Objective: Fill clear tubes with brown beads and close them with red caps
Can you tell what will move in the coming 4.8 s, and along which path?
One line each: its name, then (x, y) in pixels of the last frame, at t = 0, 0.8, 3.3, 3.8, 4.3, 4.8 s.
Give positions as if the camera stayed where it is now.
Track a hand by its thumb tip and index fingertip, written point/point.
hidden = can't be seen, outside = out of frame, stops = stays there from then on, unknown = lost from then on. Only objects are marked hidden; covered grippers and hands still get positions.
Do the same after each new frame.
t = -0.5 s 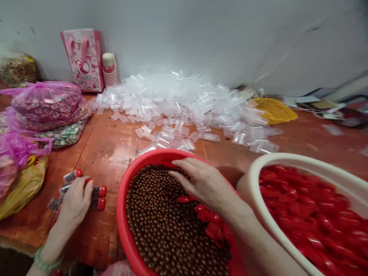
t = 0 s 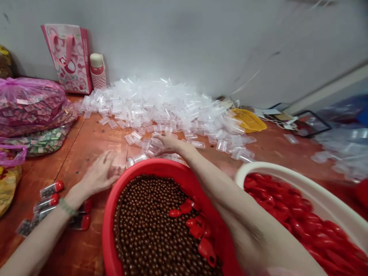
first bunch of clear tubes: (151, 150) (157, 149) (150, 198) stops
second bunch of clear tubes: hidden hidden (170, 150) (171, 149) (166, 145) (166, 143)
left hand: (119, 176)/(115, 154) (145, 154)/(151, 144) (155, 160)/(160, 147) (160, 160)/(162, 146) (163, 155)/(169, 146) (169, 151)/(171, 134)
right hand: (156, 157)/(154, 137) (153, 149)/(150, 141) unknown

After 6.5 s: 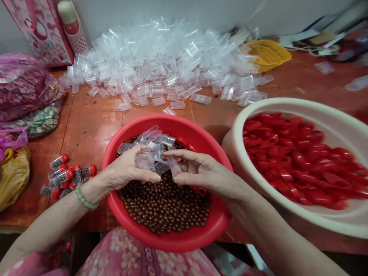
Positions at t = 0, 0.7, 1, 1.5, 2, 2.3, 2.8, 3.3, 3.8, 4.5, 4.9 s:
clear plastic tube: (145, 161) hidden hidden hidden hidden (151, 197) (147, 194) (147, 189) (141, 182) (136, 183) (134, 180)
clear plastic tube: (174, 166) (169, 180) hidden hidden hidden (169, 190) (165, 194) (165, 192) (160, 192) (159, 193) (159, 195)
left hand: (164, 178)/(155, 151) (136, 182)/(140, 184) (133, 193)/(145, 183) (139, 186)/(139, 192) (143, 199)/(147, 201) (149, 211)/(154, 199) (153, 209)/(154, 194) (154, 205)/(159, 192) (152, 192)/(156, 177) (146, 198)/(147, 176) (142, 195)/(146, 175)
right hand: (170, 179)/(160, 157) (173, 187)/(169, 182) (174, 183)/(169, 185) (169, 185)/(168, 191) (170, 211)/(167, 198) (174, 207)/(162, 192) (174, 208)/(152, 195) (169, 203)/(154, 194) (164, 198)/(153, 195) (169, 193)/(159, 191) (167, 196)/(158, 199)

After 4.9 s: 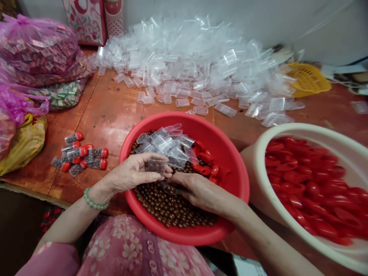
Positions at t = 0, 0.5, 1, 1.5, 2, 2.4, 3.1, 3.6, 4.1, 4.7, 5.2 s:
clear plastic tube: (156, 166) (158, 167) (155, 164) (154, 164) (159, 161) (169, 168) (164, 167) (166, 165) (162, 166) (169, 166) (174, 174)
red plastic cap: hidden hidden hidden hidden (201, 166) (208, 164) (193, 169) (194, 160) (181, 168) (189, 161) (188, 146)
left hand: (164, 180)/(169, 163) (169, 179)/(172, 173) (166, 175)/(169, 167) (169, 175)/(171, 171) (175, 170)/(172, 167) (185, 179)/(181, 174) (184, 177)/(176, 170) (184, 175)/(179, 168) (189, 172)/(175, 166) (190, 176)/(185, 169) (185, 192)/(195, 174)
right hand: (177, 190)/(167, 192) (168, 168)/(169, 169) (177, 159)/(172, 157) (181, 177)/(175, 179) (208, 172)/(204, 171) (208, 168)/(205, 158) (197, 173)/(198, 163) (197, 163)/(202, 158) (174, 178)/(180, 166) (191, 165)/(184, 154) (187, 146)/(187, 138)

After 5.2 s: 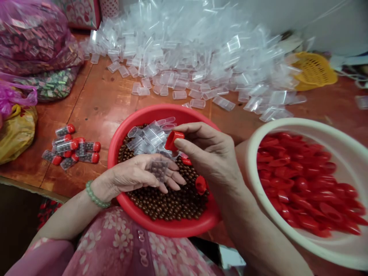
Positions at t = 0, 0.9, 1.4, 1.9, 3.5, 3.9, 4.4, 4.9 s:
clear plastic tube: (158, 169) (162, 166) (161, 168) (154, 161) hidden hidden (73, 169) (73, 169)
red plastic cap: (174, 140) (165, 157) (165, 159) (157, 153) (137, 169) (106, 167) (82, 165) (82, 165)
left hand: (166, 187)/(180, 169) (175, 175)/(169, 179) (175, 178)/(167, 179) (171, 169)/(165, 173) (133, 154)/(135, 177) (82, 161)/(80, 154) (151, 186)/(149, 183) (153, 178)/(156, 184)
right hand: (173, 141)/(174, 133) (169, 160)/(160, 155) (168, 161)/(161, 156) (162, 158)/(156, 150) (138, 176)/(130, 158) (157, 154)/(155, 148) (158, 183)/(155, 172) (164, 183)/(160, 180)

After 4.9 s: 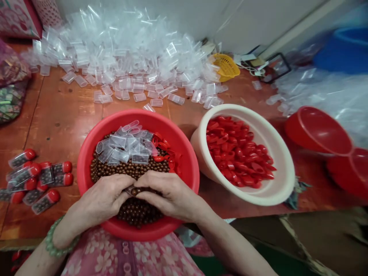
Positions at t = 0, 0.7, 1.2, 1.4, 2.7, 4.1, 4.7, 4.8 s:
clear plastic tube: (136, 191) (127, 179) (123, 177) (118, 173) (119, 170) (115, 177) (110, 181) (110, 182)
red plastic cap: hidden (156, 156) (150, 161) (144, 164) (131, 159) (114, 165) (110, 166) (109, 167)
left hand: (130, 190)/(134, 194) (129, 188)/(136, 183) (132, 184)/(135, 175) (134, 178)/(129, 170) (129, 180)/(130, 175) (125, 188)/(125, 180) (110, 164)/(123, 175) (110, 165)/(122, 176)
right hand: (139, 194)/(135, 192) (158, 160)/(153, 156) (159, 155)/(156, 147) (155, 163)/(151, 152) (139, 162)/(136, 153) (120, 164)/(119, 159) (106, 191)/(110, 157) (107, 187)/(108, 159)

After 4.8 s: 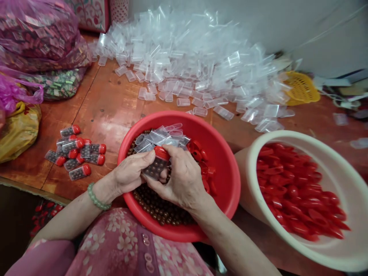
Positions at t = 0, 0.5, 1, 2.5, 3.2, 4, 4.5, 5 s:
clear plastic tube: (155, 168) (152, 175) hidden (79, 171) stops
red plastic cap: (162, 153) (155, 161) (137, 180) (88, 167) stops
clear plastic tube: hidden hidden hidden hidden (150, 176) (158, 171) (162, 169) (163, 167)
left hand: (161, 151)/(166, 167) (156, 145)/(164, 165) (121, 160)/(128, 181) (147, 157)/(150, 158) (146, 166)/(156, 150) (166, 177)/(174, 171) (171, 175)/(178, 169) (170, 175)/(178, 171)
right hand: (146, 172)/(158, 146) (148, 176)/(151, 154) (141, 185)/(131, 173) (171, 176)/(164, 176) (153, 183)/(142, 172) (210, 164)/(200, 161) (192, 157)/(190, 154) (208, 163)/(200, 158)

